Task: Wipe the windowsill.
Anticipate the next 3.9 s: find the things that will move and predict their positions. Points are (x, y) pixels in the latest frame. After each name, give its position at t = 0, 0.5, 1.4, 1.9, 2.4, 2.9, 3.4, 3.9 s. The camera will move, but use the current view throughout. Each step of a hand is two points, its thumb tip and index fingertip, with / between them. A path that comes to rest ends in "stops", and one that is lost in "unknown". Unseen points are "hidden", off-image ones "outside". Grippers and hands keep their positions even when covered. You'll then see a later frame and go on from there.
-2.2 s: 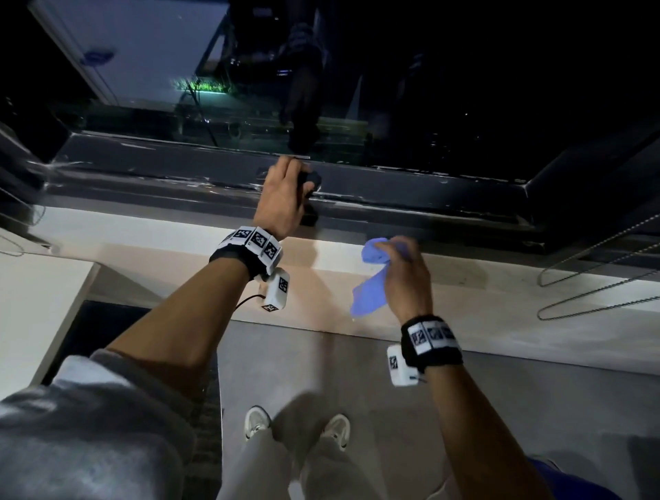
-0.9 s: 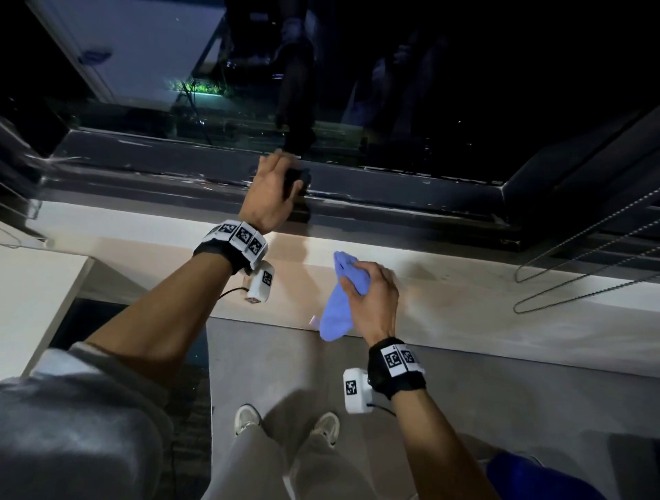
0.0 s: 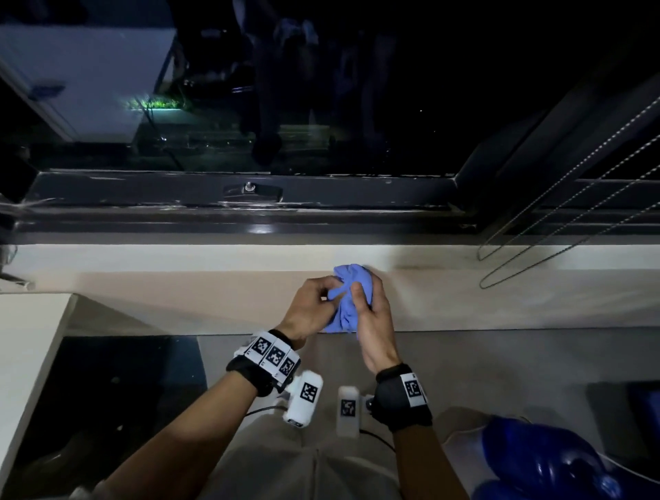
blue cleaning cloth: (348, 297) (489, 244) (436, 252) (431, 263) (378, 269) (381, 262) (375, 260) (363, 263)
left hand: (340, 301)/(348, 299) (344, 259)/(342, 249) (336, 283)/(340, 261) (315, 275)/(316, 260) (313, 283)/(316, 263) (311, 286)/(319, 266) (306, 284)/(318, 263) (301, 285)/(316, 261)
right hand: (358, 284)/(356, 269) (483, 255)/(511, 247) (436, 265)/(441, 244) (427, 276)/(423, 247) (376, 283)/(355, 261) (377, 277)/(365, 251) (371, 272)/(358, 249) (360, 274)/(342, 254)

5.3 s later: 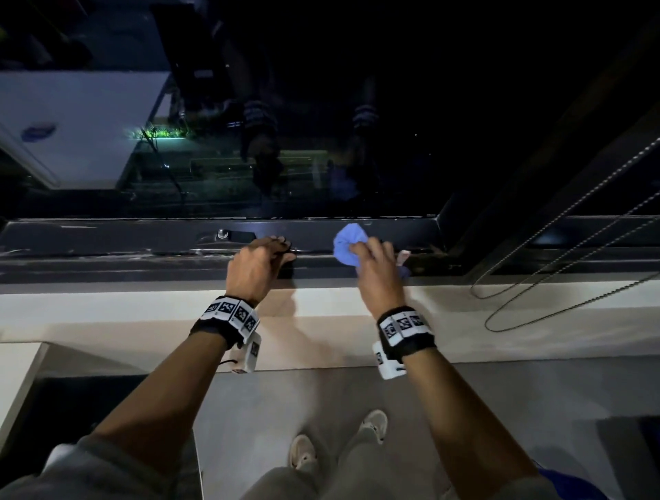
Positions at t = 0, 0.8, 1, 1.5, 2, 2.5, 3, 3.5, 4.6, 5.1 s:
blue cleaning cloth: (356, 247) (340, 265) (354, 279) (359, 273) (318, 241) (389, 235) (356, 234) (412, 260) (410, 287) (415, 293)
left hand: (294, 255)/(288, 243) (293, 254)/(287, 246) (293, 254)/(288, 243) (295, 253)/(290, 246) (280, 256)/(283, 250) (295, 253)/(288, 244) stops
right hand: (366, 271)/(356, 252) (345, 285)/(335, 267) (359, 271)/(352, 269) (365, 299)/(353, 279) (292, 249)/(294, 233) (374, 235)/(372, 221) (343, 252)/(344, 224) (404, 250)/(418, 234) (404, 241)/(422, 227) (413, 245)/(425, 229)

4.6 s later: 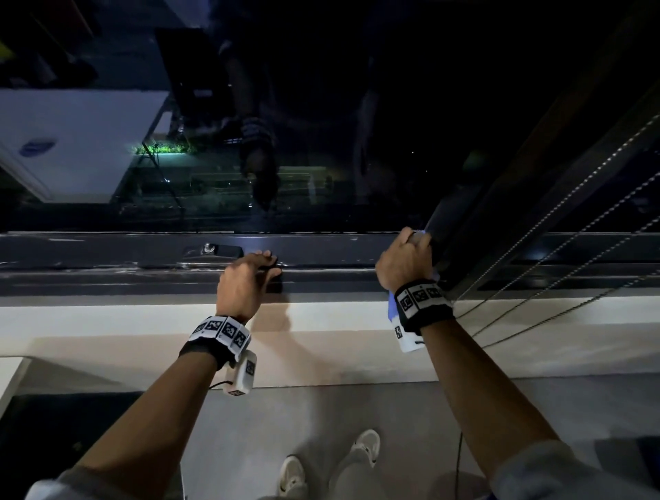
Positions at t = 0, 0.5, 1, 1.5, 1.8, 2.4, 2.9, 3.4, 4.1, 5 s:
blue cleaning cloth: (395, 302) (399, 308) (392, 301) (384, 306) (411, 332) (406, 279) (397, 277) (309, 268) (414, 286) (279, 271)
left hand: (276, 271)/(273, 260) (275, 270)/(272, 258) (277, 272)/(271, 260) (277, 270)/(273, 259) (277, 271)/(272, 260) (278, 272)/(273, 259) (279, 272)/(273, 259) (274, 272)/(275, 260) (277, 272)/(272, 257) (201, 257)/(202, 246)
right hand: (388, 257)/(406, 243) (398, 260)/(409, 245) (388, 267)/(399, 257) (387, 258)/(400, 242) (421, 301)/(430, 276) (422, 283)/(418, 260) (402, 276)/(395, 251) (317, 292)/(307, 270) (425, 271)/(419, 261) (281, 260)/(282, 240)

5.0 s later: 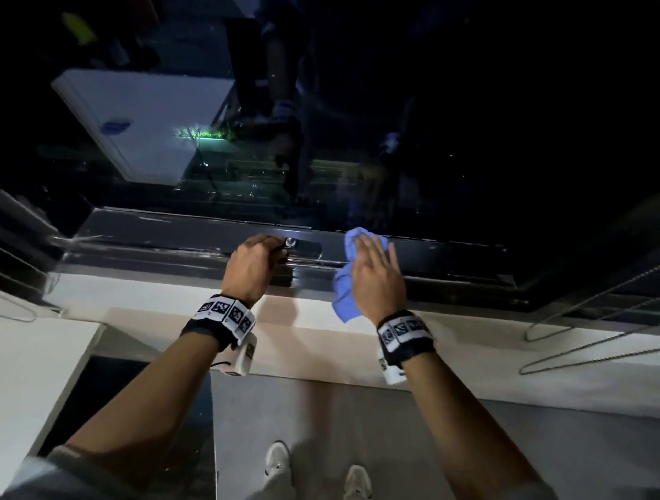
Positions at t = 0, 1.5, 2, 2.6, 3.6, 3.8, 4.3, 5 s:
blue cleaning cloth: (354, 272) (485, 295) (450, 329) (462, 333) (498, 335) (492, 338) (501, 347) (516, 340)
left hand: (283, 251)/(284, 239) (300, 250)/(284, 246) (300, 249)/(285, 247) (301, 250)/(286, 246) (327, 254)/(316, 231) (398, 282)/(392, 264) (437, 320)/(437, 281) (422, 324)/(438, 282)
right hand: (358, 261)/(359, 240) (485, 301)/(501, 277) (468, 312)/(486, 311) (483, 319)/(488, 320) (514, 316)/(537, 305) (500, 330)/(518, 318) (521, 334)/(523, 327) (535, 336)/(551, 305)

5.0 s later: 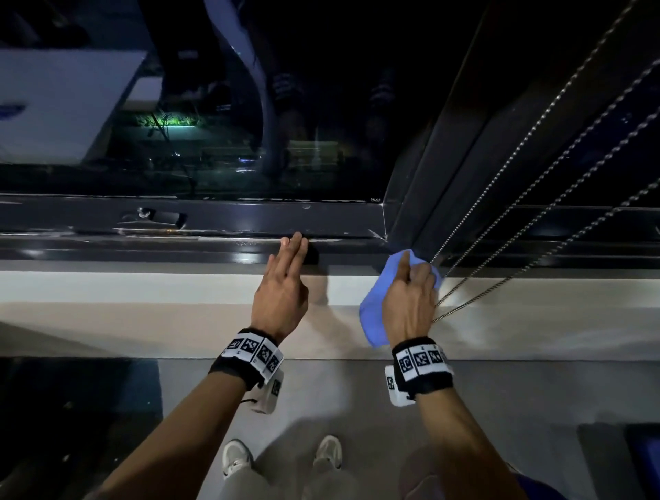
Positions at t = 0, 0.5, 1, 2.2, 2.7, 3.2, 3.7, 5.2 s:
blue cleaning cloth: (388, 294) (370, 312) (385, 307) (381, 310) (402, 264) (392, 280) (386, 276) (378, 294)
left hand: (292, 287)/(302, 242) (293, 287)/(302, 241) (383, 280)/(385, 268) (374, 281)/(371, 281) (373, 255)/(382, 248) (335, 264)/(347, 241) (335, 264)/(348, 243) (330, 271)/(347, 247)
right hand: (406, 288)/(418, 256) (385, 275)/(391, 276) (392, 281)/(397, 283) (395, 280)/(393, 270) (401, 274)/(406, 258) (401, 294)/(406, 269) (393, 294)/(406, 266) (396, 307)/(407, 278)

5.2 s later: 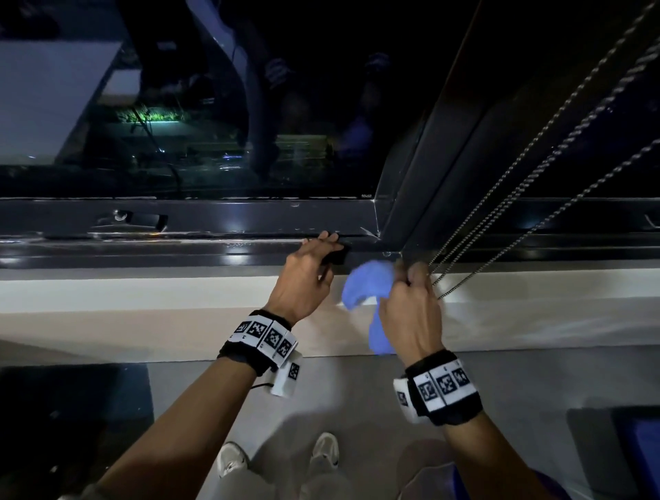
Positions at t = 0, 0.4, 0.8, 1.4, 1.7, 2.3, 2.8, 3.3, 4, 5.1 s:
blue cleaning cloth: (372, 294) (378, 282) (296, 285) (163, 283) (86, 277) (106, 282) (118, 286) (46, 284) outside outside
left hand: (322, 271)/(339, 246) (264, 270)/(264, 229) (192, 279)/(190, 233) (53, 272)/(66, 260) (86, 270)/(80, 260) (105, 285)/(103, 259) (122, 291)/(120, 261) (50, 283)/(54, 261) (29, 286)/(35, 271) outside
right hand: (391, 307)/(401, 277) (363, 301)/(381, 265) (277, 307)/(283, 268) (142, 290)/(141, 266) (75, 290)/(73, 250) (157, 233)/(168, 211) (155, 241)/(170, 212) (117, 227)/(133, 206) (21, 241)/(45, 233) outside

